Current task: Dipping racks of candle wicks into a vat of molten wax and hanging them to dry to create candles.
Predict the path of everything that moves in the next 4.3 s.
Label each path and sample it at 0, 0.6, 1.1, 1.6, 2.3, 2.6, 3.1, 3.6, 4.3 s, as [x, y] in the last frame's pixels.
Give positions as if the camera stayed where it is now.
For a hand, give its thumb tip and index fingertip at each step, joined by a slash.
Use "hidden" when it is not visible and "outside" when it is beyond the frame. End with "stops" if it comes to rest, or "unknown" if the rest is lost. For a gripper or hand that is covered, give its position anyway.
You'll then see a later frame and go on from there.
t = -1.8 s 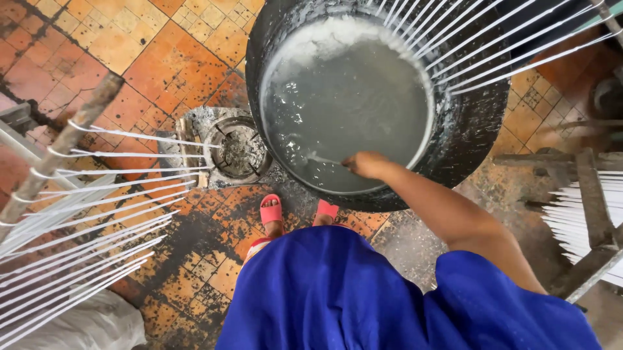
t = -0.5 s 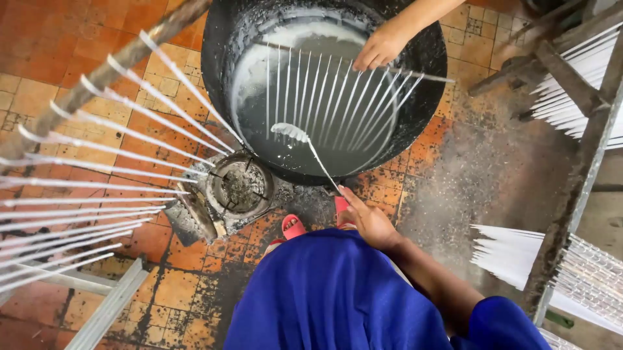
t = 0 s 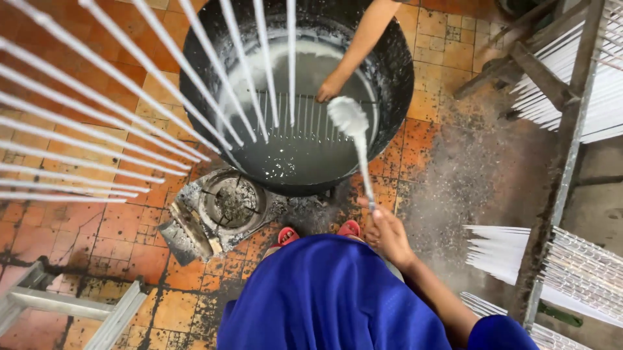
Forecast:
wooden stick with hanging white wicks: hidden [301, 49] [329, 84] [321, 122] [313, 116] [308, 111] [305, 112] [310, 102] [317, 9]
wax-coated pasta spoon: [360, 146] [500, 149] [504, 137] [492, 134] [483, 140] [471, 147] [465, 155] [466, 151] [484, 125]
right hand: [376, 212]/[362, 201] [465, 209]/[465, 197] [470, 190]/[468, 183] [456, 182]/[456, 175] [443, 183]/[445, 178] [434, 183]/[435, 180] [429, 190]/[430, 186] [430, 189]/[430, 184] [446, 173]/[446, 168]

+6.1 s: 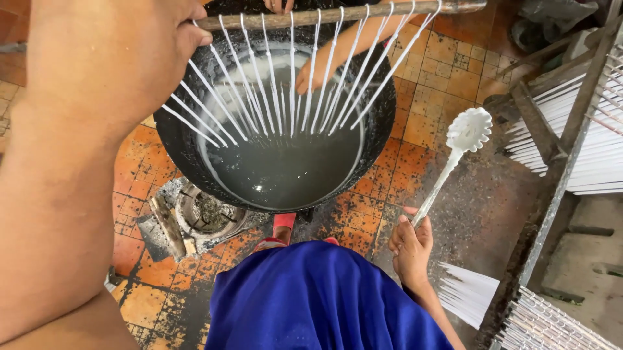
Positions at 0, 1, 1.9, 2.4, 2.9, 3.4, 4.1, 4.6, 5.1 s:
wooden stick with hanging white wicks: hidden [288, 123] [291, 124] [287, 105] [278, 52] [275, 78] [240, 71] [218, 62] [223, 69]
wax-coated pasta spoon: [448, 170] [442, 171] [432, 183] [447, 180] [456, 183] [488, 176] outside outside outside
right hand: [404, 218]/[406, 211] [400, 211]/[402, 206] [391, 217]/[393, 212] [404, 216]/[406, 212] [413, 225]/[414, 220] [441, 222]/[477, 198] [523, 67]/[496, 39] [496, 59]/[459, 58] [492, 62]/[455, 60]

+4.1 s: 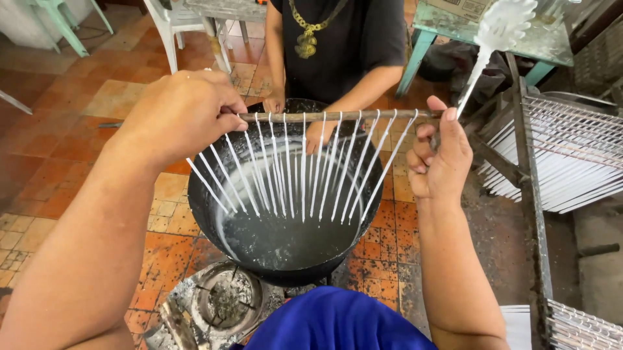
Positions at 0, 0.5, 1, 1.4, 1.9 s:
wooden stick with hanging white wicks: [287, 146] [272, 143] [272, 149] [271, 154] [280, 159]
wax-coated pasta spoon: [479, 66] [452, 76] [448, 79] [448, 81] [453, 85]
left hand: [242, 123]/[240, 120] [252, 128]/[252, 93] [284, 118]/[282, 121] [236, 120]/[238, 121] [246, 133]/[248, 133]
right hand: [452, 112]/[432, 103] [436, 111]/[416, 116] [435, 114]/[414, 117] [437, 115]/[417, 120] [443, 118]/[422, 124]

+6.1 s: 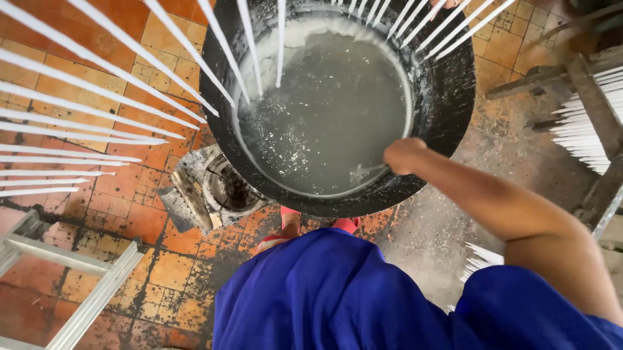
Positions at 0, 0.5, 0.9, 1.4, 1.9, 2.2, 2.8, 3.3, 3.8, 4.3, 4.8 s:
wooden stick with hanging white wicks: hidden hidden hidden [350, 125] [322, 109] [312, 101] [310, 100] [314, 100] [330, 98] [340, 83] [353, 70]
wax-coated pasta spoon: [370, 171] [298, 150] [365, 180] [374, 191] [359, 168] [357, 155] [358, 148] [363, 146] [378, 156] [403, 185] [431, 194]
right hand: [395, 164]/[398, 166] [326, 166]/[322, 165] [406, 208]/[393, 201] [421, 224]/[402, 212] [400, 200]/[388, 186] [395, 182]/[384, 171] [395, 173]/[384, 163] [400, 174]/[388, 160] [425, 198]/[411, 181] [454, 234]/[441, 213] [468, 253]/[451, 228]

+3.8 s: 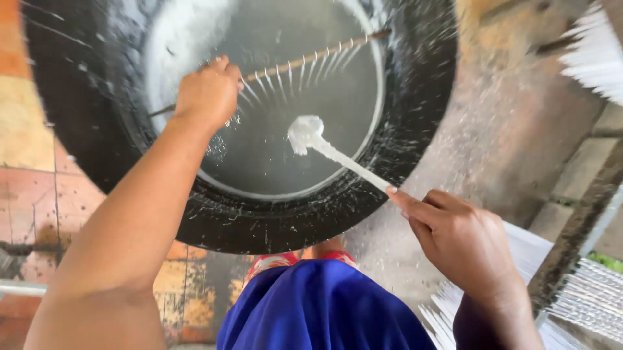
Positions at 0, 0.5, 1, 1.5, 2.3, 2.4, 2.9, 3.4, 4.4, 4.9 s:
wooden stick with hanging white wicks: [277, 75] [258, 72] [205, 89] [203, 138] [132, 290] [124, 284] [132, 267] [176, 320] outside outside
wax-coated pasta spoon: [343, 160] [379, 203] [421, 206] [594, 203] hidden hidden hidden hidden hidden outside
left hand: [233, 86]/[231, 84] [190, 75]/[185, 67] [31, 60]/[4, 63] outside unknown
right hand: [412, 214]/[392, 192] [456, 263]/[436, 234] [478, 278]/[452, 242] [545, 288]/[561, 247] outside outside outside outside unknown

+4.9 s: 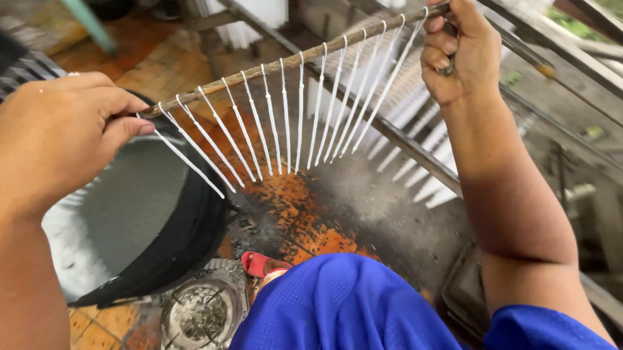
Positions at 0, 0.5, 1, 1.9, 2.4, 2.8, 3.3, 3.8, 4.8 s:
wooden stick with hanging white wicks: [282, 97] [436, 108] [537, 61] outside [577, 161] [536, 158] [525, 155] [519, 157] [577, 176]
wax-coated pasta spoon: [446, 53] outside outside outside outside outside outside outside [385, 204]
left hand: [150, 121]/[143, 108] [328, 95]/[321, 89] [457, 33]/[444, 27] outside/[604, 117] [527, 189]/[517, 189] [498, 195]/[490, 192] [492, 193]/[483, 190] [485, 195]/[476, 191] [406, 222]/[407, 214]
right hand: outside/[443, 9] outside outside outside outside outside outside outside [478, 237]/[460, 231]

